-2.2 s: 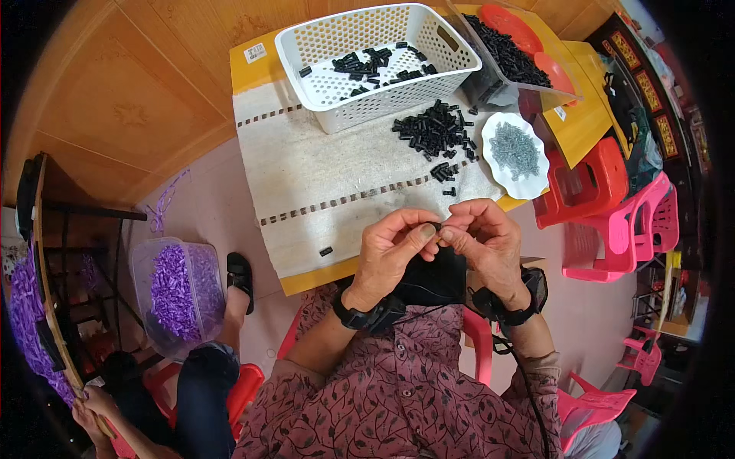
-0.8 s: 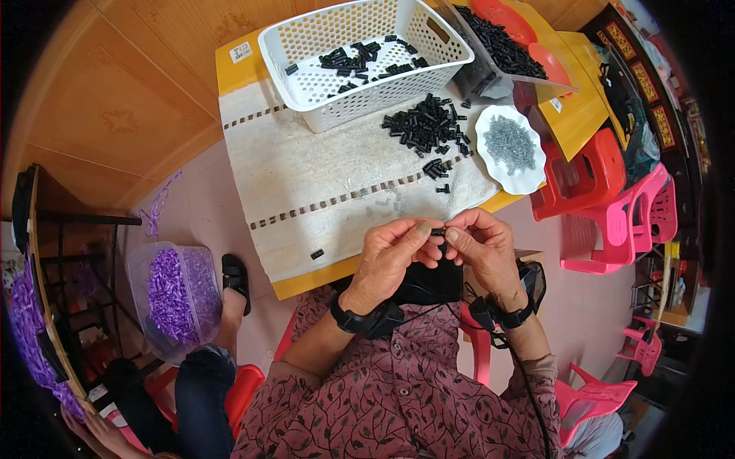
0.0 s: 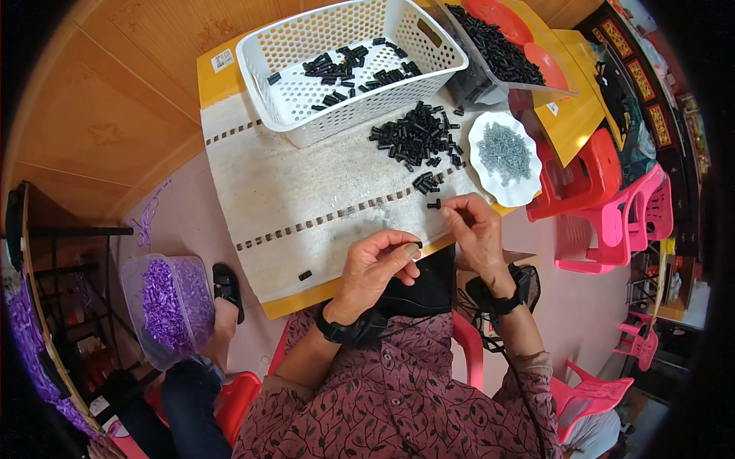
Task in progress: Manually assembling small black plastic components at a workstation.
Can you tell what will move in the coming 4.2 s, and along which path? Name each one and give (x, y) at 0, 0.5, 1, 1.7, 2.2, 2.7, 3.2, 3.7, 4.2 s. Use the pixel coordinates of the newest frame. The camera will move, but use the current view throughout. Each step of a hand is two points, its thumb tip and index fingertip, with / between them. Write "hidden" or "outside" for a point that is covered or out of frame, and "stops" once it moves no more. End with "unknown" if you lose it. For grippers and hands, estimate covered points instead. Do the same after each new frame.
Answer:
black plastic plunger pin: hidden hidden (431, 188) (439, 193) (439, 238) (436, 250) (442, 245) (439, 251) (435, 254)
right hand: (447, 213)/(449, 211) (444, 195)/(446, 190) (439, 194)/(440, 185) (444, 198)/(442, 197) (450, 241)/(444, 233) (443, 253)/(439, 241) (449, 250)/(442, 237) (447, 258)/(443, 248) (443, 260)/(438, 251)

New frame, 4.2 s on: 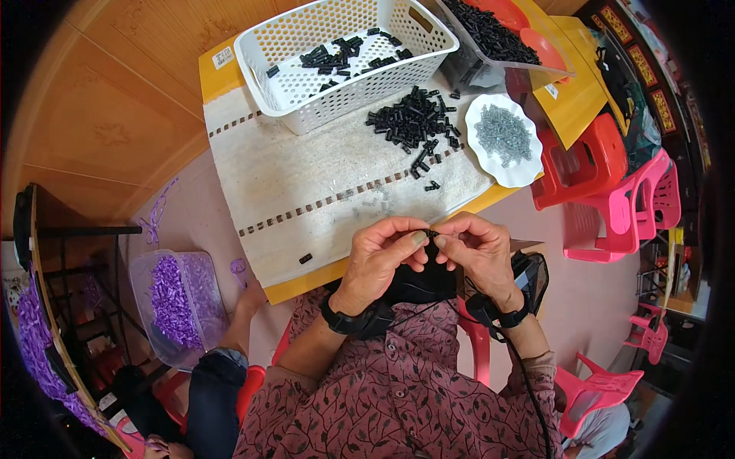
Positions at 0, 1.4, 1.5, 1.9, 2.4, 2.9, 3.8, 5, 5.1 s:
black plastic sleeve: (427, 233) (428, 246) (429, 247) (430, 249) (430, 249) (429, 242) stops
black plastic plunger pin: (434, 234) (435, 247) (436, 248) (437, 250) (435, 249) (435, 244) (440, 242) (435, 240) (434, 237)
left hand: (417, 235)/(425, 224) (420, 244)/(426, 237) (423, 247)/(431, 243) (424, 249)/(433, 246) (426, 249)/(435, 245) (421, 245)/(433, 236) (421, 243)/(430, 236) (420, 242)/(428, 230) (419, 241)/(427, 229)
right hand: (443, 240)/(438, 230) (441, 249)/(439, 243) (443, 250)/(442, 243) (442, 252)/(444, 246) (437, 249)/(441, 244) (444, 242)/(440, 235) (451, 236)/(441, 242) (445, 234)/(437, 239) (444, 234)/(436, 238)

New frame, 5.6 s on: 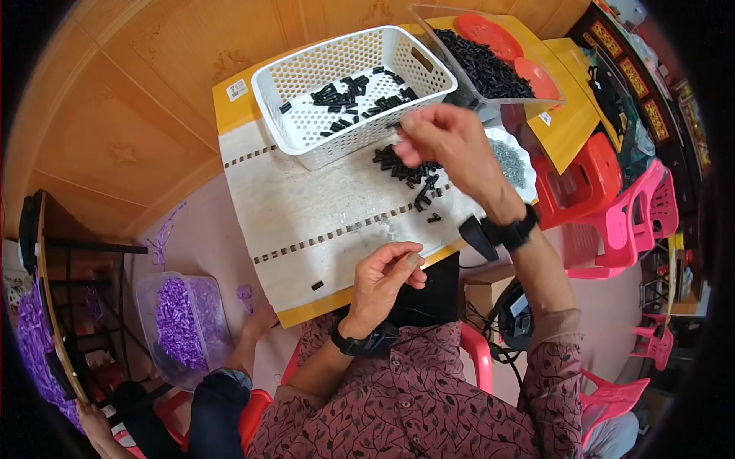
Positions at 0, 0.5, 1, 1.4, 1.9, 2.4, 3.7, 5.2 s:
black plastic sleeve: (436, 216) (436, 216) (439, 220) (441, 226) (438, 224) (431, 226) (419, 251) (355, 221)
right hand: (411, 122)/(406, 132) (442, 201)/(441, 198) (446, 226)/(444, 218) (449, 229)/(445, 226) (445, 227)/(443, 224) (437, 233)/(434, 224) (423, 258)/(425, 249) (395, 239)/(391, 232)

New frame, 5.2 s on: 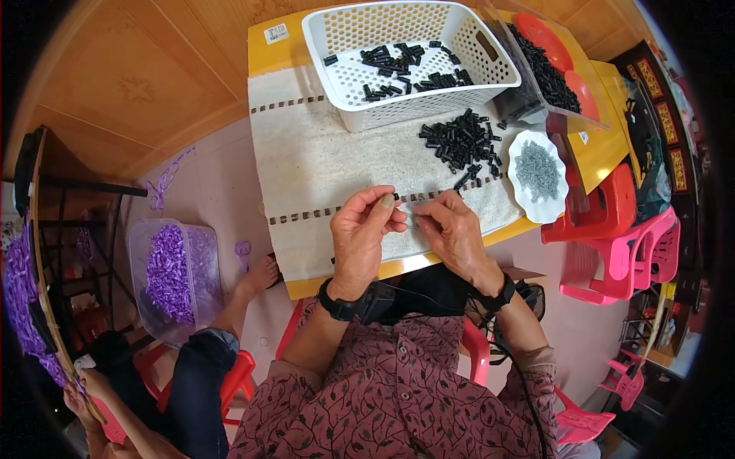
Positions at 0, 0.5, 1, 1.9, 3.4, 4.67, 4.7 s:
black plastic sleeve: (395, 196) (417, 209) (436, 224) (454, 257) (447, 239) (486, 254) (487, 255)
black plastic plunger pin: hidden hidden hidden hidden (470, 212) (494, 256) (495, 257)
tiny metal spring: (413, 213) (431, 216) (444, 228) (457, 259) hidden hidden hidden
left hand: (386, 200)/(392, 190) (405, 210)/(415, 202) (426, 225)/(436, 216) (449, 254)/(455, 251) (438, 237)/(447, 236) (478, 250)/(486, 248) (478, 250)/(487, 248)
right hand: (425, 221)/(423, 213) (437, 221)/(436, 215) (455, 233)/(452, 224) (461, 260)/(466, 256) (480, 217)/(474, 209) (503, 264)/(499, 251) (504, 265)/(500, 252)

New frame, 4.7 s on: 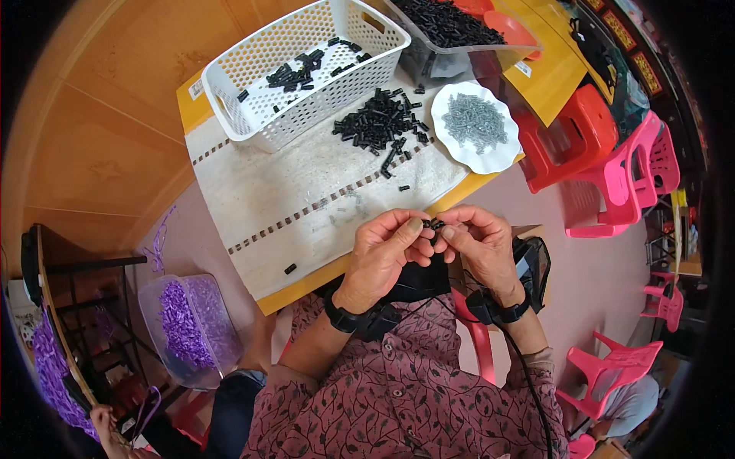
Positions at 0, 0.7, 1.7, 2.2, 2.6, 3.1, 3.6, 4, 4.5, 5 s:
black plastic sleeve: (427, 224) (434, 233) (428, 238) (430, 240) (431, 243) (429, 249) (425, 250) (424, 253) (424, 247) (422, 247)
black plastic plunger pin: (438, 224) (441, 233) (434, 238) (436, 240) (437, 243) (434, 249) stops
left hand: (413, 222)/(426, 217) (421, 230)/(434, 227) (416, 235)/(427, 232) (421, 246)/(429, 233) (424, 249)/(430, 234) (421, 253)/(427, 240) (418, 252)/(423, 243) (419, 255)/(424, 247) (417, 252)/(424, 240) (415, 255)/(422, 234)
right hand: (450, 229)/(442, 217) (452, 237)/(447, 229) (443, 241)/(440, 234) (444, 243)/(443, 235) (444, 247)/(444, 242) (442, 252)/(441, 251) (439, 249)/(437, 246) (436, 251)/(437, 248) (438, 243)/(436, 243) (441, 240)/(433, 241)

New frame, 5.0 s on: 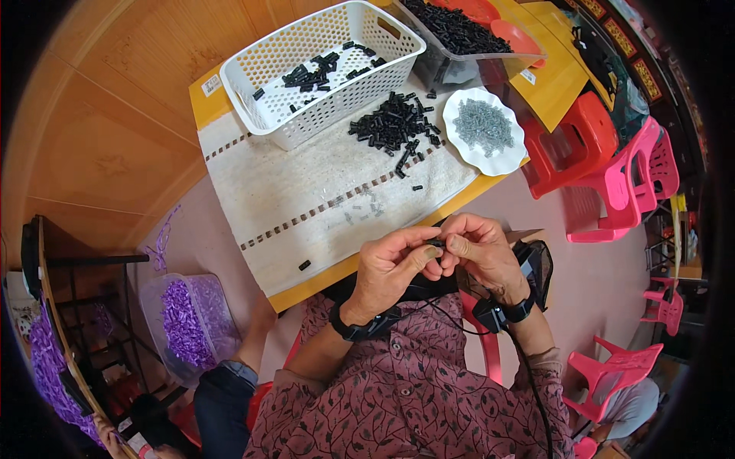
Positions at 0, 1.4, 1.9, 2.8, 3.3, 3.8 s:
black plastic sleeve: (435, 243) (402, 173) (344, 72) hidden hidden hidden
black plastic plunger pin: (442, 243) (407, 169) (351, 69) hidden hidden hidden
left hand: (429, 250)/(435, 230) (388, 219)/(387, 194) (398, 221)/(404, 204) (420, 233)/(425, 218) stops
right hand: (454, 236)/(446, 237) (408, 165)/(407, 174) (363, 57)/(354, 62) (477, 452)/(452, 369) outside/(419, 439) outside

